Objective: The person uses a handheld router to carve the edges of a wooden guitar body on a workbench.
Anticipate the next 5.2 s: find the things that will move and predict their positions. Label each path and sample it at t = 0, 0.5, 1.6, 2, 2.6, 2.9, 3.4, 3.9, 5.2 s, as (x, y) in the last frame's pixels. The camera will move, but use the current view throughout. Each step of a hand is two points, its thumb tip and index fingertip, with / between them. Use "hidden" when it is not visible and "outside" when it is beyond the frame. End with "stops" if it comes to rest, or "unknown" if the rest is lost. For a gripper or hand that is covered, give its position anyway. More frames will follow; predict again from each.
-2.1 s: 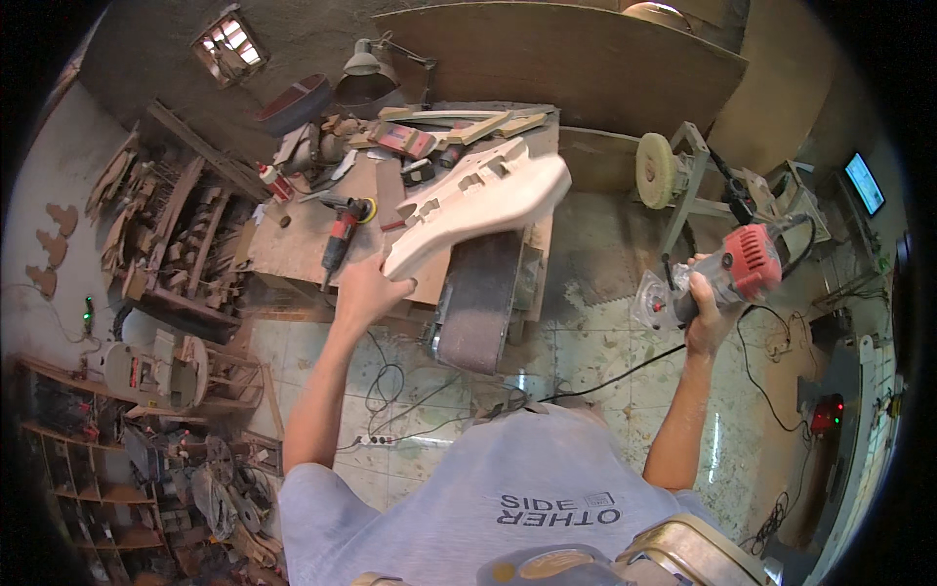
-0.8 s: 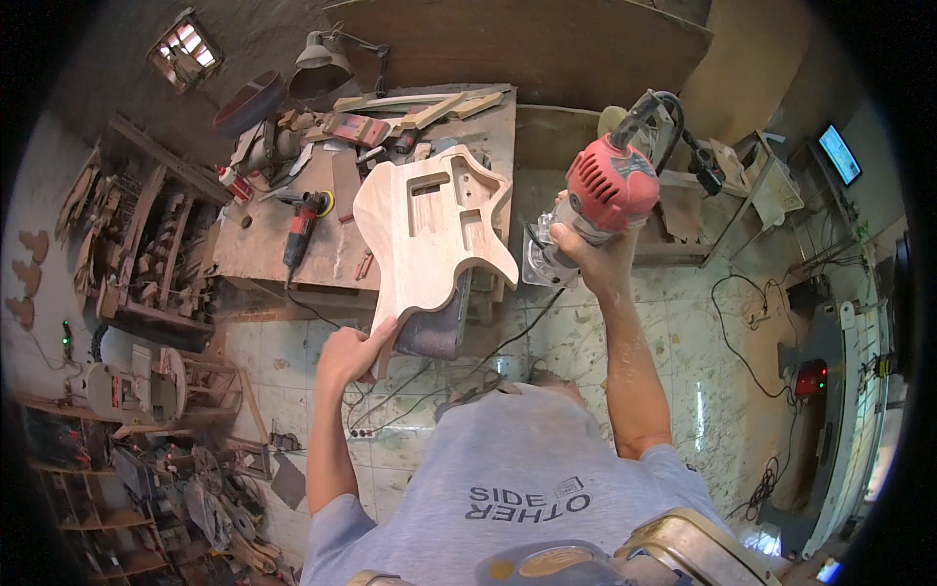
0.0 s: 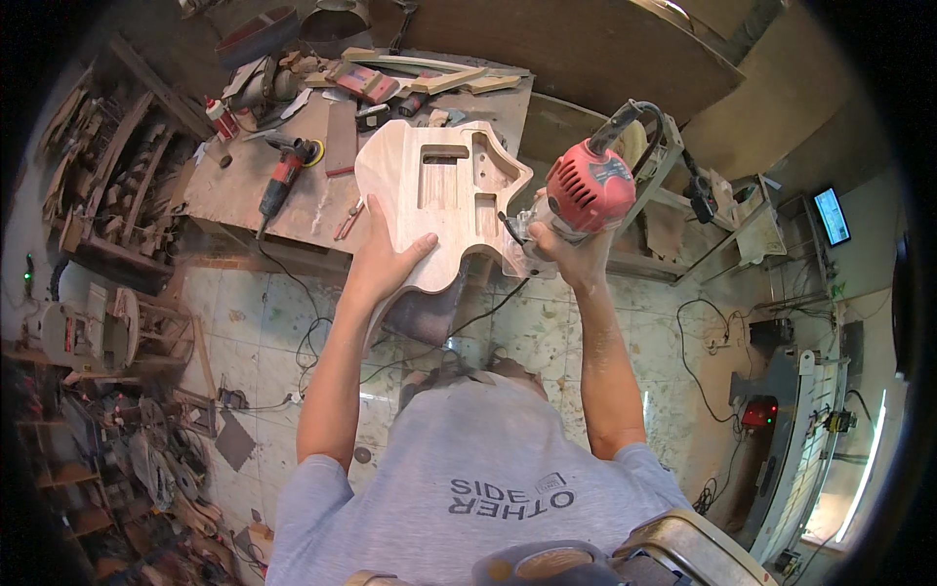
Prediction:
red and grey handheld router: (580, 199) (575, 190) (563, 136) (572, 127) (576, 120) (572, 119) (558, 111) (542, 103) (542, 50)
left hand: (433, 242)/(365, 197) (436, 244)/(370, 201) (437, 247)/(372, 203) (436, 247)/(371, 202) (431, 249)/(367, 202) (431, 250)/(366, 203) (430, 250)/(362, 207) (432, 250)/(362, 203) (420, 209)/(352, 195)
right hand: (532, 228)/(556, 185) (529, 220)/(550, 180) (520, 162)/(547, 129) (531, 146)/(550, 125) (540, 145)/(557, 117) (538, 146)/(552, 115) (527, 143)/(537, 109) (512, 134)/(518, 108) (508, 66)/(530, 50)

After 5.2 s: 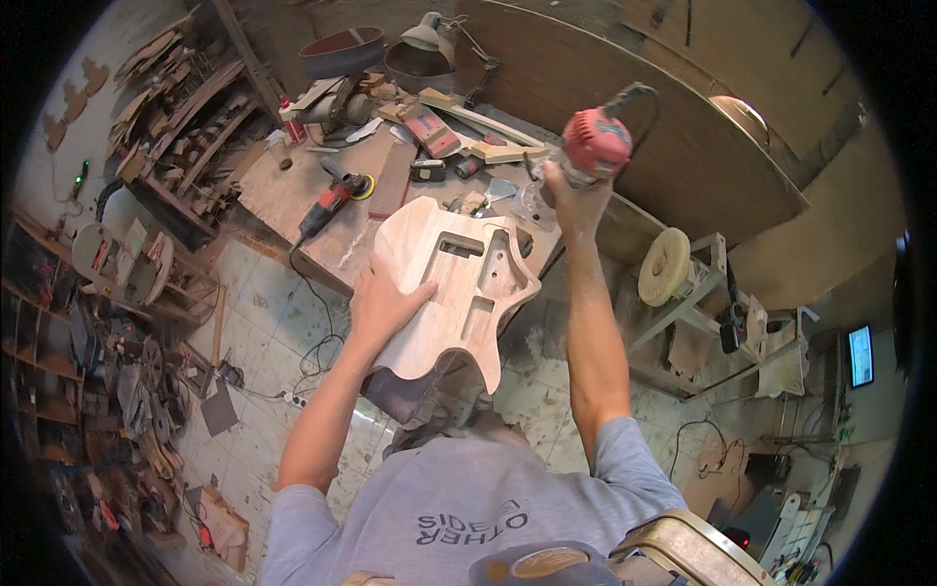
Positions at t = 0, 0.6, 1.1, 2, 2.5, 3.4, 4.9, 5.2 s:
pale wooden guitar body: (447, 286) (440, 321) (446, 322) stops
red and grey handheld router: (589, 154) (674, 369) (585, 388) (592, 375) (593, 368) (577, 403) (591, 368) (589, 355)
left hand: (428, 288)/(373, 254) (420, 296)/(449, 245) (438, 298)/(463, 245) stops
right hand: (549, 165)/(577, 150) (630, 364)/(666, 342) (529, 389)/(574, 364) (539, 372)/(583, 348) (541, 367)/(582, 344) (531, 390)/(572, 377) (539, 368)/(580, 342) (535, 358)/(584, 330)

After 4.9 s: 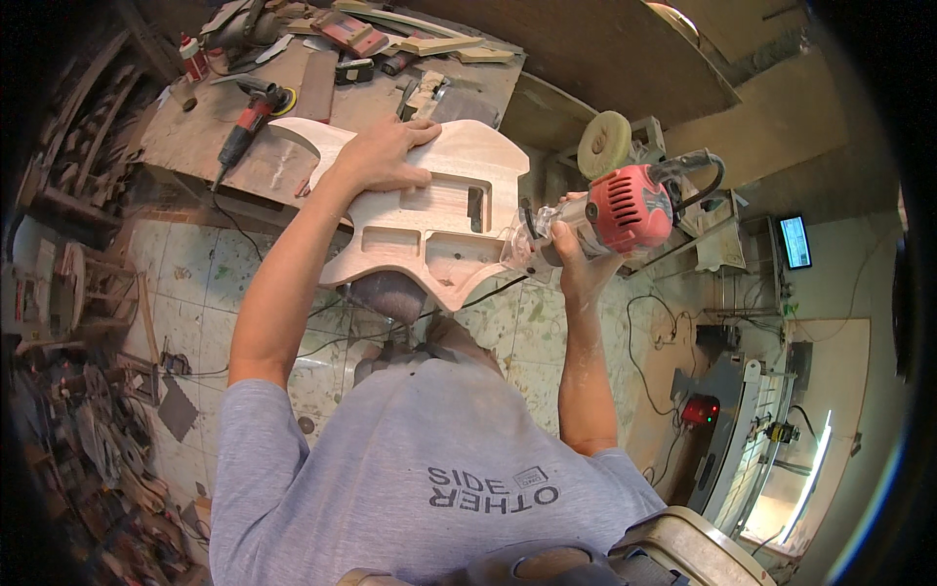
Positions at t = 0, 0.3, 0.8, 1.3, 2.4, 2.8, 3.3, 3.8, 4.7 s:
red and grey handheld router: (606, 218) (601, 206) (593, 182) (589, 150) (594, 123) (590, 110) (648, 144) (636, 247) (619, 259)
left hand: (419, 180)/(434, 126) (419, 179)/(433, 126) (419, 180)/(433, 127) (420, 181)/(434, 129) (417, 181)/(436, 130) (416, 183)/(436, 131) (404, 183)/(465, 154) (424, 181)/(474, 148) (431, 189)/(448, 133)
right hand: (555, 225)/(588, 196) (548, 216)/(588, 184) (540, 192)/(572, 165) (541, 159)/(572, 137) (551, 132)/(578, 114) (547, 121)/(577, 102) (616, 137)/(635, 132) (591, 255)/(623, 226) (568, 258)/(608, 231)

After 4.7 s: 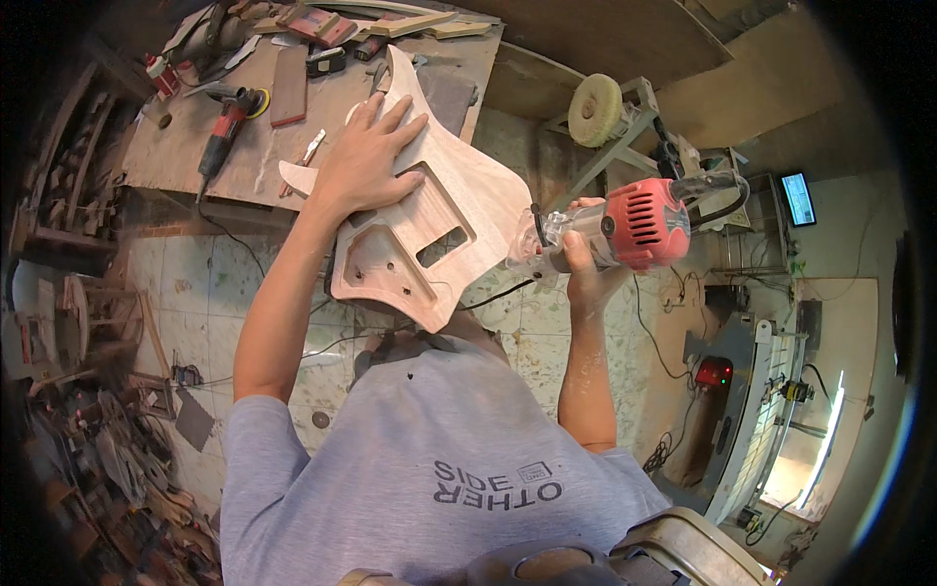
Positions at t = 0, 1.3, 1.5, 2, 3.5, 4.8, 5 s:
pale wooden guitar body: (419, 209) (415, 205) (417, 202) (417, 205) (421, 205) (403, 153) (407, 156)
red and grey handheld router: (616, 230) (669, 149) (693, 199) (603, 167) (677, 303) (698, 266) (653, 181)
left hand: (412, 174)/(423, 113) (399, 172)/(406, 103) (399, 170)/(410, 102) (402, 166)/(417, 110) (398, 191)/(349, 149) (385, 93)/(399, 69) (404, 93)/(400, 64)
right hand: (562, 234)/(603, 201) (625, 144)/(647, 127) (660, 192)/(677, 175) (553, 183)/(586, 154) (652, 294)/(670, 275) (663, 258)/(686, 231) (605, 187)/(632, 164)

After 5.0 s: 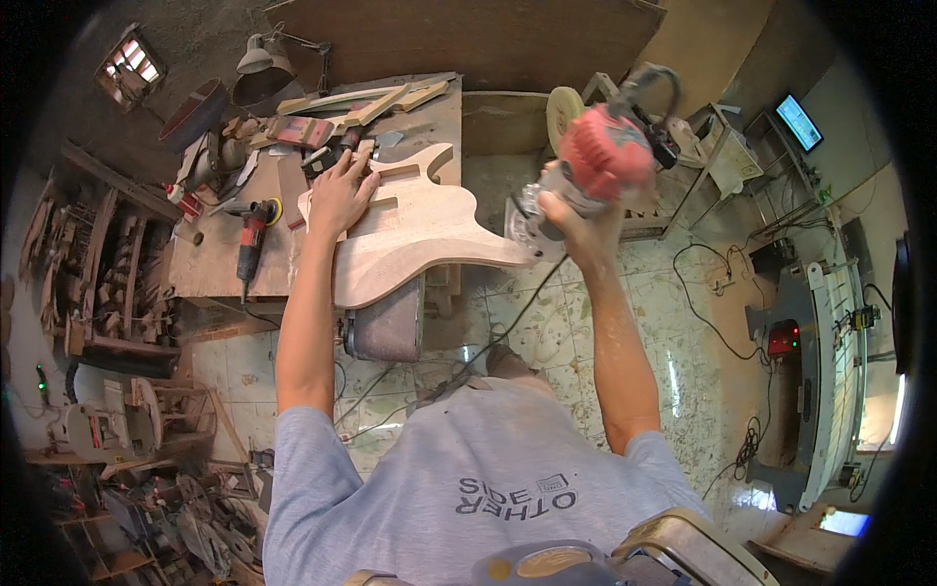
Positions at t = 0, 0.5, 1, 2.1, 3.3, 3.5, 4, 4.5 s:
red and grey handheld router: (590, 170) (511, 148) (512, 143) (542, 172) (553, 167) (534, 166) (518, 155) (515, 138)
right hand: (545, 196)/(567, 163) (475, 180)/(496, 150) (473, 172)/(492, 145) (506, 207)/(512, 171) (515, 197)/(529, 160) (497, 202)/(516, 160) (480, 190)/(502, 149) (481, 167)/(498, 135)

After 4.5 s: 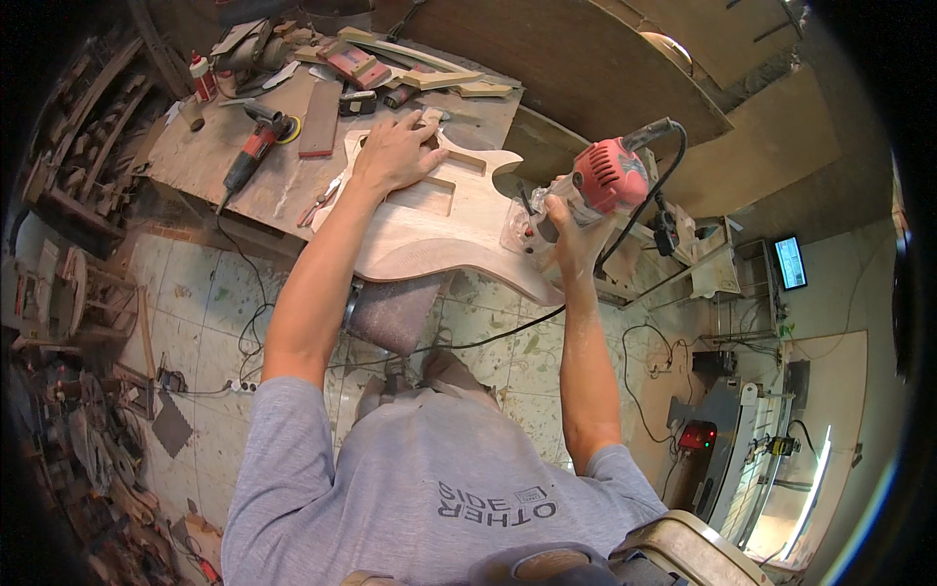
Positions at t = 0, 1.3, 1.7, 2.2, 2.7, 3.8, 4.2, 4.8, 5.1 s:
pale wooden guitar body: (436, 214) (435, 219) (436, 217) (436, 217) (434, 220) (419, 206) (462, 221) (449, 217) (455, 221)
red and grey handheld router: (593, 188) (558, 141) (548, 127) (555, 112) (572, 114) (694, 244) (700, 271) (661, 228) (605, 202)
left hand: (442, 156)/(435, 122) (444, 155)/(433, 129) (444, 155)/(434, 128) (443, 157)/(434, 130) (442, 158)/(434, 130) (494, 290)/(517, 278) (416, 349)/(434, 350) (347, 342)/(385, 333) (388, 236)/(405, 203)
right hand: (551, 197)/(577, 177) (515, 161)/(536, 137) (507, 146)/(526, 127) (511, 129)/(538, 112) (532, 125)/(558, 110) (677, 225)/(699, 230) (675, 254)/(699, 251) (624, 228)/(645, 213) (561, 214)/(589, 193)

